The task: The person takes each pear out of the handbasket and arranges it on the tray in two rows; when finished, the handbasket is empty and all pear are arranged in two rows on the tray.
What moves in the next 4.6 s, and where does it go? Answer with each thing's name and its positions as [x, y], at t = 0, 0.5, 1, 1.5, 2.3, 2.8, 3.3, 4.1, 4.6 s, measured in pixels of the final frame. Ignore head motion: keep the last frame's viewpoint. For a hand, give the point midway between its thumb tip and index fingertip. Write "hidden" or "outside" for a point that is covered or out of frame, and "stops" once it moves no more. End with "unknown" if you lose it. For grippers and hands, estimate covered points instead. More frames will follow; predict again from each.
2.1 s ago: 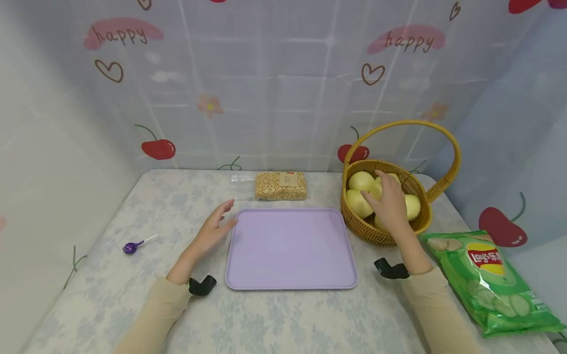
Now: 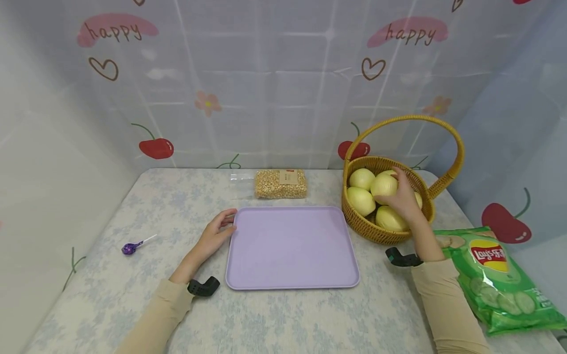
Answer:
pale yellow pear: [384, 189] [385, 189] [383, 183] [371, 182] [317, 194] [287, 200] [267, 211] [264, 216] [259, 219]
right hand: [387, 180] [389, 178] [388, 173] [374, 172] [317, 185] [286, 192] [265, 203] [263, 205] [260, 208]

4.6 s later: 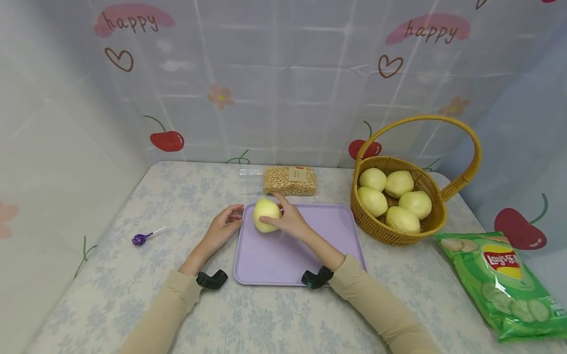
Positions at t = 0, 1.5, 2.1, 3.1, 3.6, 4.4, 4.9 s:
right hand: [269, 205] [271, 205] [267, 207] [271, 202] [279, 194] [356, 177] [385, 176]

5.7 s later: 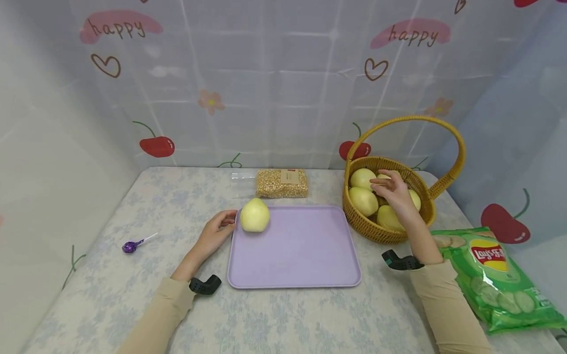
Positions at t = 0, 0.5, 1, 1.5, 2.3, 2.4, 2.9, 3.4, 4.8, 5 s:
pale yellow pear: [363, 202] [363, 202] [363, 202] [363, 202] [362, 201] [362, 201] [366, 196] [371, 186] [313, 194] [304, 200]
right hand: [378, 176] [377, 178] [374, 181] [370, 189] [365, 192] [365, 193] [370, 187] [378, 177] [319, 184] [309, 190]

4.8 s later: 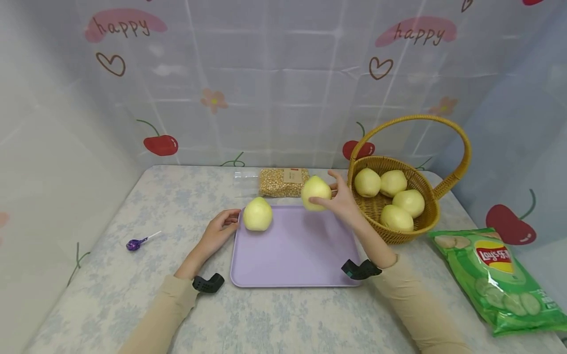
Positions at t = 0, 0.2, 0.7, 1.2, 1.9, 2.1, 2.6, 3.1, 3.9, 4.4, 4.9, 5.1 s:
pale yellow pear: [316, 194] [307, 200] [300, 207] [298, 210] stops
right hand: [322, 184] [312, 190] [303, 198] [301, 202] [298, 205] [298, 205] [299, 203] [300, 202] [313, 190] [360, 179] [399, 184] [403, 187]

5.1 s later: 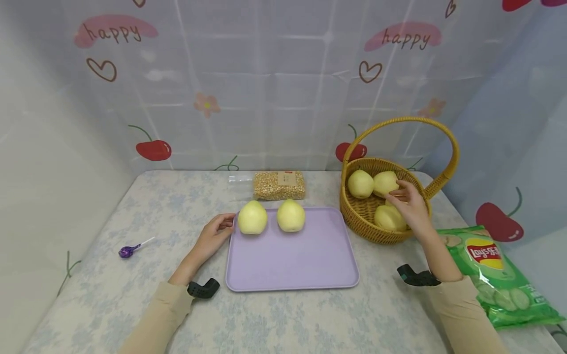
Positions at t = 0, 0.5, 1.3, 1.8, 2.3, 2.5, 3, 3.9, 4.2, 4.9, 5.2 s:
pale yellow pear: [390, 218] [390, 218] [390, 218] [388, 218] [381, 218] [380, 217] [379, 215] [370, 200] [351, 198] [323, 211] [322, 213]
right hand: [395, 187] [399, 187] [394, 192] [387, 205] [382, 208] [381, 208] [382, 206] [377, 187] [358, 187] [327, 200] [326, 204]

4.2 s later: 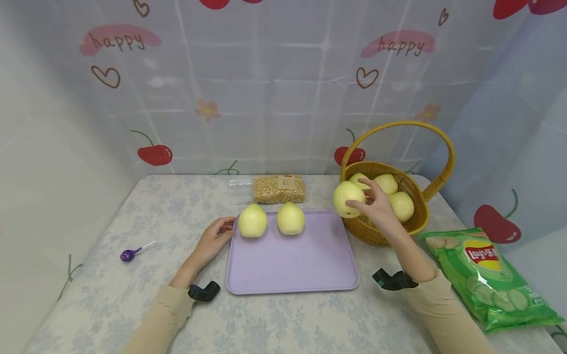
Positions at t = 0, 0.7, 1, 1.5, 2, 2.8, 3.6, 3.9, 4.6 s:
pale yellow pear: [349, 200] [322, 213] [321, 215] [322, 219] [323, 219] [323, 218] [321, 217] stops
right hand: [356, 189] [326, 203] [325, 207] [324, 210] [324, 209] [327, 206] [326, 209] stops

